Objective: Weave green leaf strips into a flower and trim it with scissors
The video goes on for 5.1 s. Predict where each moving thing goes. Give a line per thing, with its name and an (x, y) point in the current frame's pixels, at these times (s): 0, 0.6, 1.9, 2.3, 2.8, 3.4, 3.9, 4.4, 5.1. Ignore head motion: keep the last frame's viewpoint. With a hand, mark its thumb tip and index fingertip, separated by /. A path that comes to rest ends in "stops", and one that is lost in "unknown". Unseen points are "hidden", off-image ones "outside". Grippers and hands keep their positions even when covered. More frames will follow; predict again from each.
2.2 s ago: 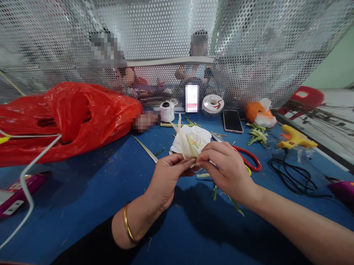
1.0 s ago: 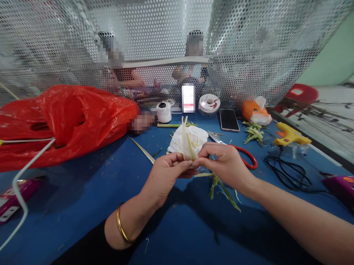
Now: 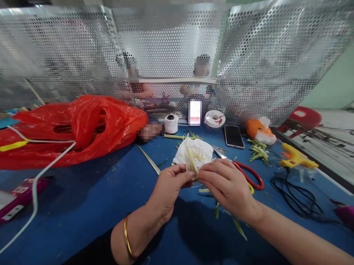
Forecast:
left hand: (199, 172)/(199, 170) (200, 171)/(202, 172) (202, 174)/(203, 172) (204, 176)/(204, 172) (200, 175)/(201, 171) (200, 177)/(201, 173) (204, 177)/(205, 177) (204, 175)/(205, 172) (208, 175)/(204, 175)
right hand: (204, 176)/(197, 178) (207, 176)/(197, 179) (203, 174)/(206, 165) (204, 174)/(206, 165) (204, 176)/(200, 179) (201, 175)/(199, 180) (205, 173)/(205, 178) (203, 175)/(202, 161) (204, 175)/(203, 165)

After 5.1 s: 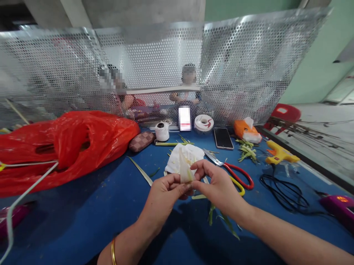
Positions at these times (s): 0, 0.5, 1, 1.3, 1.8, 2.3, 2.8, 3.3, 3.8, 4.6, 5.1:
left hand: (196, 183)/(194, 183) (191, 179)/(191, 184) (189, 180)/(187, 179) (185, 178)/(185, 177) (186, 180)/(186, 179) (189, 181)/(190, 178) (194, 184)/(192, 184) (191, 184)/(193, 185) (190, 183)/(191, 184) (186, 180)/(187, 183) (185, 181)/(188, 181)
right hand: (194, 183)/(192, 172) (191, 183)/(192, 172) (188, 186)/(191, 171) (193, 169)/(192, 172) (190, 182)/(189, 175) (190, 183)/(188, 186) (191, 179)/(193, 174) (188, 184)/(191, 181) (186, 187)/(189, 181) (191, 185)/(187, 187) (191, 184)/(186, 185)

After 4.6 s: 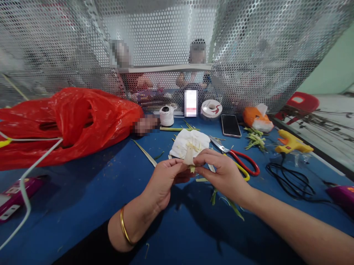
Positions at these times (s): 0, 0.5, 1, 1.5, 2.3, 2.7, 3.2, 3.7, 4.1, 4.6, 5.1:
pale folded leaf piece: (189, 158) (190, 159) (193, 158) (191, 158) (185, 170) (193, 163) (194, 162) (190, 164) (194, 161) stops

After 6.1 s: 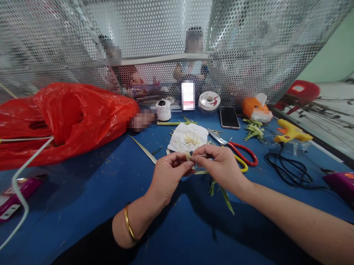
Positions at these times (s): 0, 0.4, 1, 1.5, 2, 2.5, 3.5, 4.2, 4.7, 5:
left hand: (197, 161)/(193, 158) (192, 162)/(193, 161) (194, 160)/(194, 160) (190, 156)/(191, 156) (190, 155)/(192, 157) (188, 155)/(192, 156) (193, 155)/(194, 156) (193, 155)/(193, 161) (195, 156)/(193, 159) (193, 154)/(190, 160)
right hand: (192, 157)/(193, 161) (192, 159)/(190, 162) (192, 158)/(192, 161) (191, 159)/(187, 157) (195, 157)/(184, 153) (195, 158)/(188, 154) (191, 153)/(189, 155) (190, 156)/(190, 157) (192, 155)/(193, 158) (195, 148)/(192, 150)

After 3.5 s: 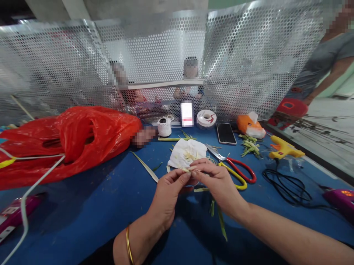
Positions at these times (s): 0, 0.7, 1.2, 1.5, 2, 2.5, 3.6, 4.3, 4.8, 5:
pale folded leaf piece: (189, 170) (185, 172) (190, 174) (189, 174) (184, 172) (180, 168) (181, 169) (182, 169) (181, 169) (178, 171)
red and yellow scissors: (228, 163) (228, 163) (228, 163) (228, 163) (225, 162) hidden (209, 182) (214, 167) (213, 169) (213, 178)
left hand: (193, 172)/(194, 173) (193, 173)/(193, 178) (194, 173)/(193, 176) (192, 171)/(190, 177) (185, 167)/(184, 171) (180, 164)/(181, 168) stops
right hand: (191, 171)/(189, 173) (189, 173)/(190, 174) (192, 172)/(192, 175) (194, 166)/(192, 167) (233, 169)/(227, 161) unknown

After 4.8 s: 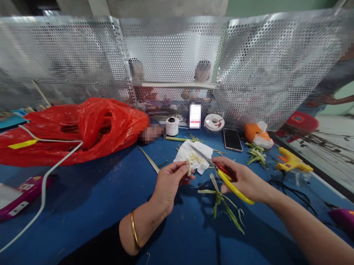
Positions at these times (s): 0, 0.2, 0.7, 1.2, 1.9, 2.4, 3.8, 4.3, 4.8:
pale folded leaf piece: (189, 168) (186, 169) (185, 168) (188, 167) (190, 167) (190, 169) (203, 174) (218, 164) (219, 164)
red and yellow scissors: (220, 172) (220, 179) (222, 179) (221, 180) (223, 181) (223, 175) (232, 160) stops
woven green leaf strips: (219, 195) (219, 195) (219, 195) (219, 195) (219, 195) (219, 195) (219, 195) (219, 195) (220, 187)
left hand: (191, 164)/(191, 165) (190, 164)/(190, 165) (188, 166)/(188, 164) (189, 166)/(190, 164) (191, 169)/(193, 170) (192, 167)/(192, 166) (206, 175)/(200, 174) (214, 180)/(207, 169) (217, 190)/(215, 188)
right hand: (216, 186)/(210, 161) (219, 200)/(208, 169) (219, 201)/(209, 169) (221, 204)/(208, 170) (219, 190)/(207, 174) (219, 185)/(210, 167) (205, 179)/(203, 177) (220, 166)/(221, 165) (220, 165)/(220, 166)

